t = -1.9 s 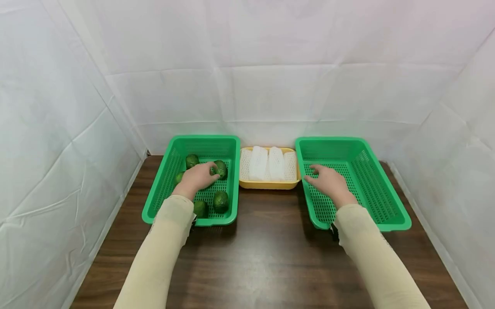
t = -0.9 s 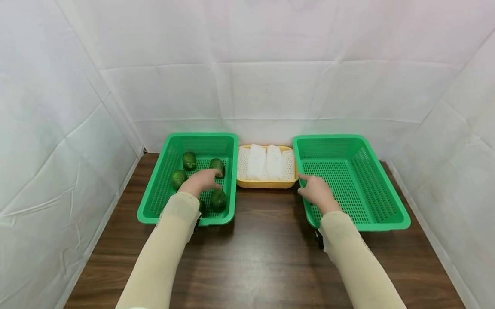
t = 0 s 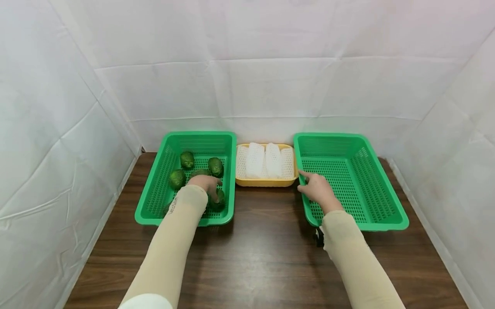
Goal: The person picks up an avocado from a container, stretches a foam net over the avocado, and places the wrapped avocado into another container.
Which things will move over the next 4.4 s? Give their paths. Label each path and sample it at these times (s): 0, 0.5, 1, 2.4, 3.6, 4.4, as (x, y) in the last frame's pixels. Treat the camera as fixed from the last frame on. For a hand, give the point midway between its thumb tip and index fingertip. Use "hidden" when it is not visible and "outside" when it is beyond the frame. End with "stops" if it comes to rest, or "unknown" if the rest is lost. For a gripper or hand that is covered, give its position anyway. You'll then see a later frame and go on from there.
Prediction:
green avocado: (218, 201) (219, 199) (219, 199) (223, 172) (247, 178) (261, 186)
left hand: (225, 191) (225, 194) (223, 197) (227, 165) (249, 176) (261, 186)

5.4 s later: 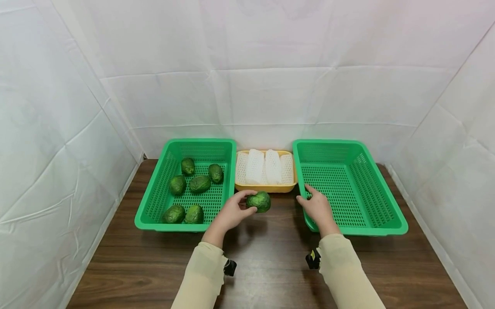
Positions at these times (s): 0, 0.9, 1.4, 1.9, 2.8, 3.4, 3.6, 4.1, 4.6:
green avocado: (259, 202) (265, 203) (266, 206) (264, 214) stops
left hand: (259, 199) (265, 201) (266, 205) (264, 210) stops

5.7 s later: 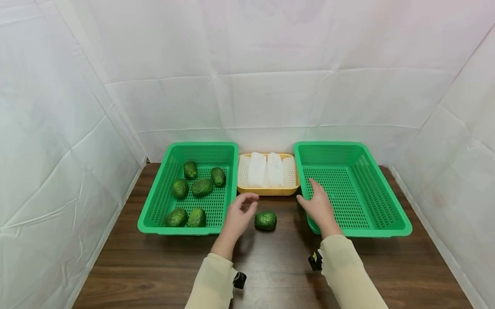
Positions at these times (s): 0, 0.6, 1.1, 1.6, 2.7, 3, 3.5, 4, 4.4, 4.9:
white foam net sleeve: (275, 169) (275, 169) (275, 169) (275, 169) (278, 174) (265, 178) (251, 186) stops
left hand: (259, 198) (239, 198) (240, 199) (240, 199) (239, 198) (240, 193) (244, 193) (236, 191) (252, 189) (252, 192)
right hand: (304, 185) (276, 179) (278, 178) (278, 177) (291, 166) (285, 171) (270, 175) (269, 192) (261, 193) (267, 196)

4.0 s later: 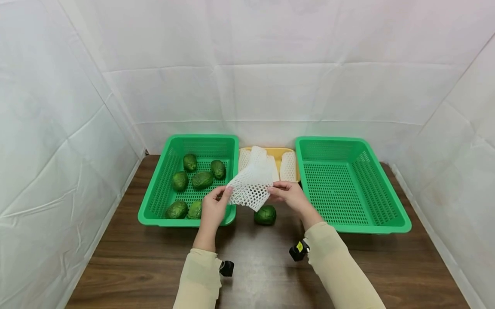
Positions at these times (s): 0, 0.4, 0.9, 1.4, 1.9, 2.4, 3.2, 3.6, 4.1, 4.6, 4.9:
green avocado: (265, 215) (265, 215) (265, 215) (265, 215) (267, 214) (282, 173) (281, 172) (275, 174) (267, 179) (263, 182) (261, 186)
white foam net sleeve: (251, 186) (251, 184) (252, 185) (253, 189) (252, 187) (255, 190) (260, 190) (258, 189) (257, 191) (256, 197) (254, 202)
left hand: (236, 186) (252, 185) (252, 187) (253, 191) (253, 188) (257, 191) stops
right hand: (269, 187) (261, 189) (268, 192) (271, 209) (269, 210) (287, 172) (285, 164) (281, 169) (275, 173) (271, 175) (268, 176)

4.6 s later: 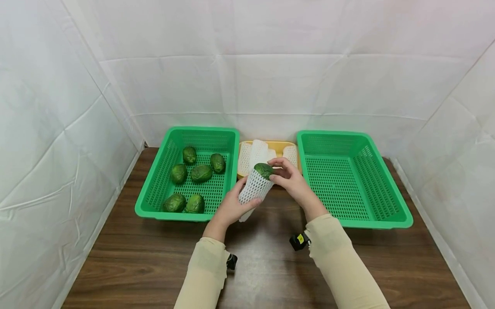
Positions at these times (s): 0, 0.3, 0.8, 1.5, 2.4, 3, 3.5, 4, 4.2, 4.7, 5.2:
green avocado: (261, 176) (259, 179) (254, 185) (247, 191) (253, 182) (253, 183) (251, 185) (249, 185) (246, 180) (249, 181) (320, 141)
white foam net sleeve: (254, 191) (252, 196) (250, 202) (247, 203) (252, 186) (252, 185) (251, 186) (250, 184) (247, 180) (250, 180) (320, 139)
left hand: (258, 185) (257, 184) (254, 182) (249, 179) (252, 179) (252, 180) (253, 181) (249, 178) (246, 176) (249, 180) (240, 176)
right hand: (270, 169) (267, 170) (263, 174) (253, 187) (264, 170) (265, 170) (264, 172) (265, 167) (260, 172) (254, 176) (322, 142)

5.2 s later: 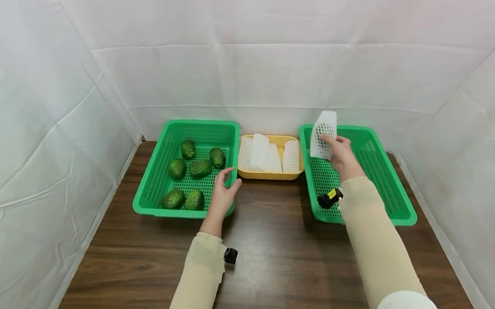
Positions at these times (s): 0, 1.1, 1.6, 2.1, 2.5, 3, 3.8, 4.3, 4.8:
green avocado: (324, 136) (318, 158) stops
white foam net sleeve: (324, 135) (318, 159) stops
left hand: (241, 173) (239, 173) (239, 174) (239, 173) (239, 174) (238, 171) (208, 185) (206, 194) (205, 192)
right hand: (326, 137) (324, 165) (324, 164) (329, 147) (307, 170) stops

